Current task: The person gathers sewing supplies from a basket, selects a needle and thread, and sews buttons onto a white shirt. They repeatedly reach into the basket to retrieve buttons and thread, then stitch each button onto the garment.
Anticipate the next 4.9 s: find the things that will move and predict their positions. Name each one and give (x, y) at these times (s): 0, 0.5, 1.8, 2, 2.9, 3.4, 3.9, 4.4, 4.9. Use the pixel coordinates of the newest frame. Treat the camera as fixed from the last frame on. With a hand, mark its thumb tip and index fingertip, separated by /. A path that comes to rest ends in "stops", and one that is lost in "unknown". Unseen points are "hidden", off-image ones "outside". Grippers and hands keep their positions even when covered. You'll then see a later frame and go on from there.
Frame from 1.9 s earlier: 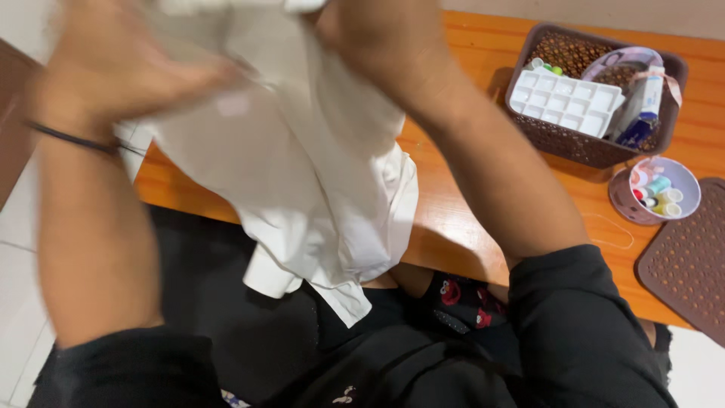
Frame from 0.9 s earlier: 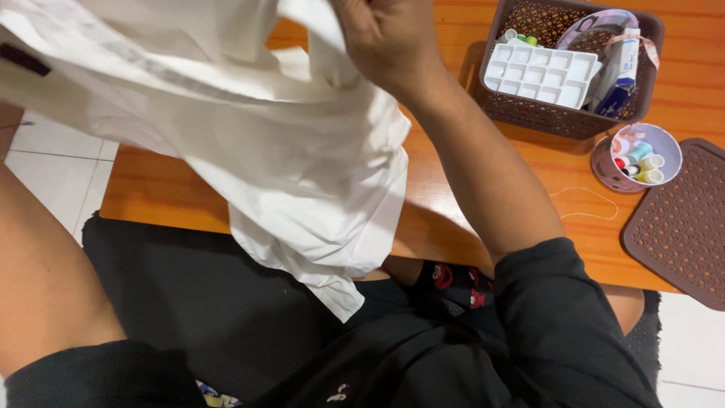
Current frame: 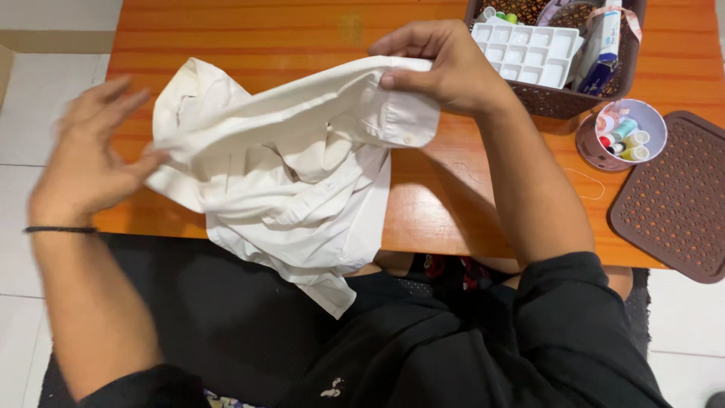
white shirt: (283, 176) (284, 186) (242, 178) (263, 159) stops
brown plastic sewing basket: (549, 51) (549, 51) (549, 51) (549, 51) outside outside outside outside outside
white compartment tray: (523, 53) (523, 53) (523, 53) (523, 53) (512, 21) outside outside (402, 23) outside
left hand: (166, 157)/(144, 99) (352, 121)/(352, 113) (329, 170)/(333, 139) (365, 193)/(353, 123) (440, 110)/(436, 50) (454, 59)/(449, 38) outside (391, 38)/outside (453, 121)/(453, 101)
right hand: (386, 84)/(379, 58) (399, 92)/(383, 62) (412, 116)/(408, 104) (460, 86)/(464, 72) (543, 113)/(546, 98) (568, 118)/(568, 103) (567, 133)/(565, 120) (588, 149)/(586, 135) (641, 119)/(647, 106)

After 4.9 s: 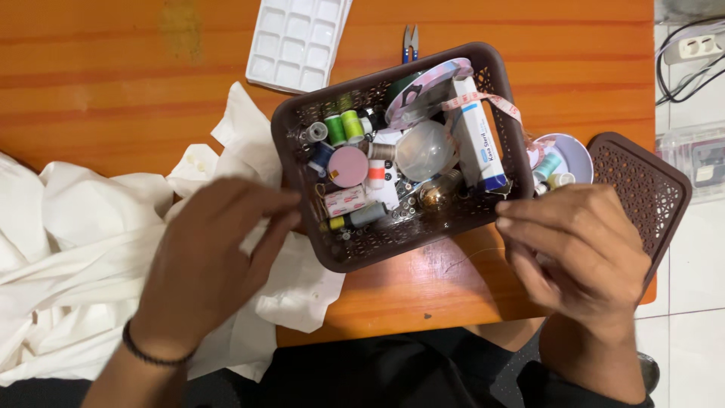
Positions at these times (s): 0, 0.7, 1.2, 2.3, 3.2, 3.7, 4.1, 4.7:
brown plastic sewing basket: (399, 156) (423, 143) (452, 162) (384, 92) (397, 106) (396, 109) (387, 104) (373, 86)
left hand: (295, 221)/(291, 199) (323, 282)/(331, 244) (335, 290)/(359, 263) (335, 193)/(333, 194) (336, 216)/(339, 218) (332, 216)/(329, 223) (333, 215)/(330, 222) (328, 201)/(328, 188)
right hand: (506, 229)/(510, 223) (447, 258)/(439, 240) (399, 205)/(389, 189) (353, 178)/(342, 174) (338, 177)/(342, 172) (349, 175)/(355, 173) (339, 177)/(349, 176) (394, 182)/(382, 173)

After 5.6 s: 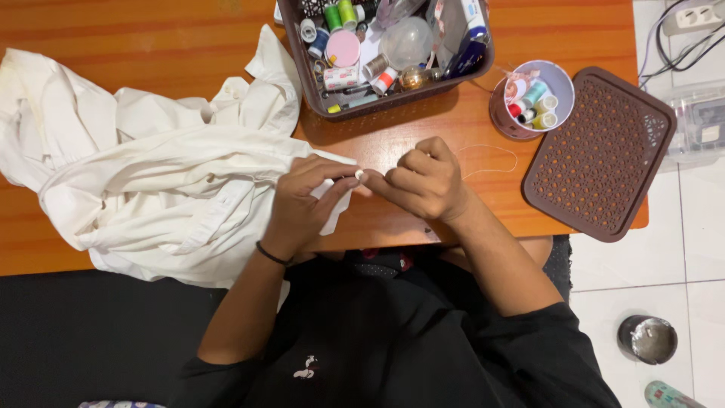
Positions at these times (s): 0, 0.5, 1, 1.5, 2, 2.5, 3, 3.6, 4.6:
white shirt: (164, 176) (115, 187) (108, 190) (92, 180) stops
brown plastic sewing basket: (385, 45) (385, 45) (385, 45) (385, 45) (310, 87) (318, 88) (320, 82) (331, 78) (307, 66)
left hand: (351, 178)/(352, 166) (275, 230)/(272, 216) (269, 234)/(278, 217) (267, 220)/(264, 201) (257, 162)/(253, 151) (261, 172)/(261, 161) (262, 172)/(265, 163) (272, 160)/(273, 150) (272, 159)/(269, 148)
right hand: (374, 177)/(365, 170) (318, 217)/(304, 208) (319, 208)/(314, 204) (344, 191)/(335, 181) (351, 132)/(336, 113) (369, 154)/(348, 132) (366, 158)/(370, 148) (354, 129)/(362, 131) (350, 129)/(355, 130)

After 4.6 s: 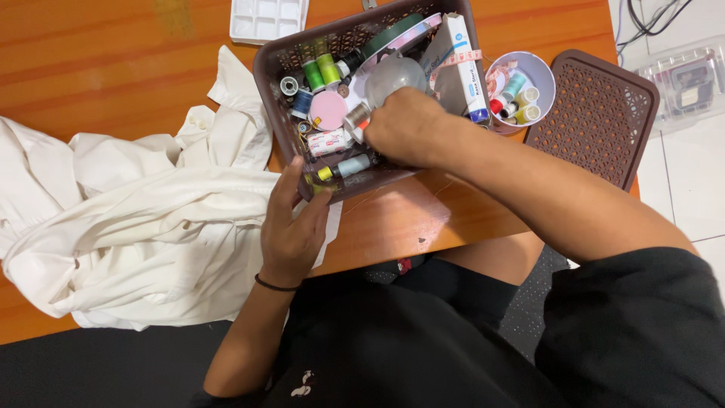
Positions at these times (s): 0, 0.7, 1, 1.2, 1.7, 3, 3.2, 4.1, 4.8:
white shirt: (142, 221) (142, 221) (97, 319) (100, 319) (105, 306) (118, 315) (107, 320) (91, 337) (71, 371)
brown plastic sewing basket: (368, 96) (319, 164) stops
small white button: hidden (324, 258) (298, 280) (297, 286) (300, 286) (412, 274) stops
left hand: (327, 196)/(325, 187) (268, 274)/(260, 264) (292, 295)/(272, 282) (297, 293)/(276, 285) (302, 292)/(285, 289) (331, 276)/(305, 235) (283, 289)/(260, 264) (275, 268)/(267, 283) (282, 284)/(251, 259)
right hand: (387, 142)/(391, 142) (339, 240)/(328, 232) (318, 260)/(308, 254) (319, 262)/(310, 255) (326, 261)/(317, 253) (375, 247)/(373, 239) (373, 244)/(369, 236) (332, 272)/(327, 261) (308, 273)/(311, 262)

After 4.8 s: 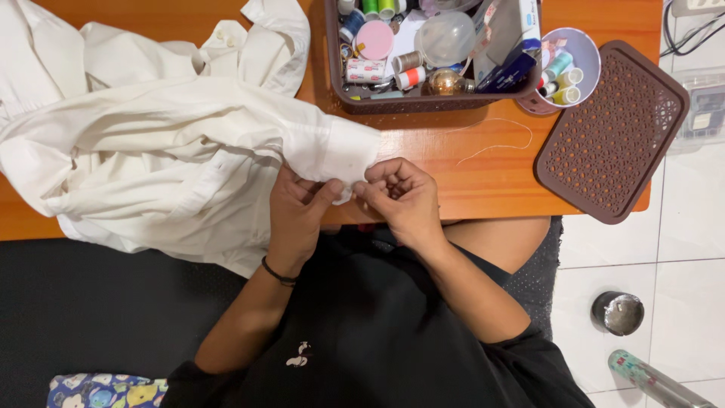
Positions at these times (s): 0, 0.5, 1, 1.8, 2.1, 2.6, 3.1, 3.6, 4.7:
white shirt: (159, 147) (248, 144) (415, 49) stops
brown plastic sewing basket: (433, 43) (433, 43) (534, 77) (516, 82) (522, 82) (532, 84) (538, 73) (537, 79) (524, 68)
round lilac patterned lid: hidden (579, 11) (579, 11) outside outside outside stops
translucent round plastic container: (445, 39) (445, 39) (445, 39) (445, 39) (445, 39) (445, 39) (511, 57) (575, 75) outside
brown thread spool: (408, 61) (408, 61) (408, 61) (408, 61) (408, 61) (408, 61) (494, 62) (582, 63) (472, 90)
left hand: (338, 183)/(317, 150) (350, 207)/(307, 186) (419, 151)/(400, 107) (408, 148)/(409, 119) (412, 148)/(413, 115) (420, 145)/(424, 114) (427, 139)/(431, 106) (425, 140)/(429, 99) (426, 128)/(422, 108)
right hand: (362, 186)/(369, 178) (592, 120)/(634, 102) (581, 124)/(640, 92) outside outside outside (501, 119)/(503, 87) (573, 71)/(579, 51) outside

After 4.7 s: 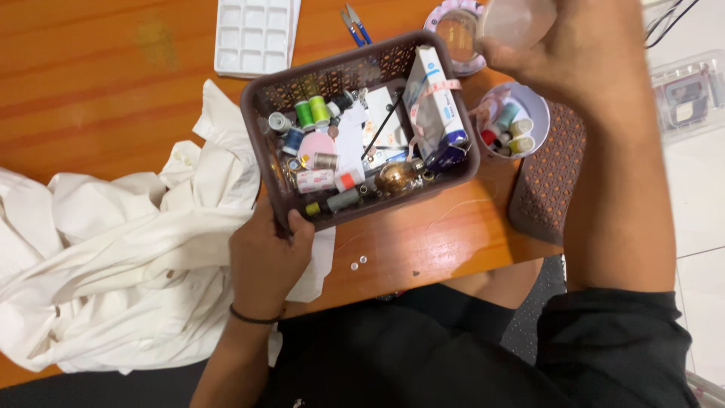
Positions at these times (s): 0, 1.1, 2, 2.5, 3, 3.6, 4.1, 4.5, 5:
brown plastic sewing basket: (359, 130) (365, 134) (374, 119) (382, 120) (396, 122) (415, 119) (418, 113) (410, 110) (396, 111)
translucent round plastic container: (517, 20) (551, 48) stops
white fabric scrap: (350, 142) (350, 142) (374, 148) (377, 103) (360, 75) (348, 82) (357, 80) (355, 84) (336, 91)
round pink needle case: (316, 148) (316, 148) (316, 148) (316, 148) (316, 148) (316, 148) (415, 105) (412, 109) hidden
left hand: (298, 208)/(288, 191) (381, 122)/(375, 119) (353, 143)/(386, 136) (353, 102)/(352, 93) (316, 79)/(338, 66) (313, 101)/(328, 94) (314, 99)/(320, 100) (311, 98)/(318, 94) (298, 95)/(305, 104)
right hand: (495, 58)/outside (491, 78)/(502, 56) (436, 134)/(437, 117) (437, 139)/(437, 122) (402, 124)/(389, 114) (443, 66)/(432, 58) (425, 127)/(426, 125) (426, 126)/(420, 107) (387, 120)/(375, 107)

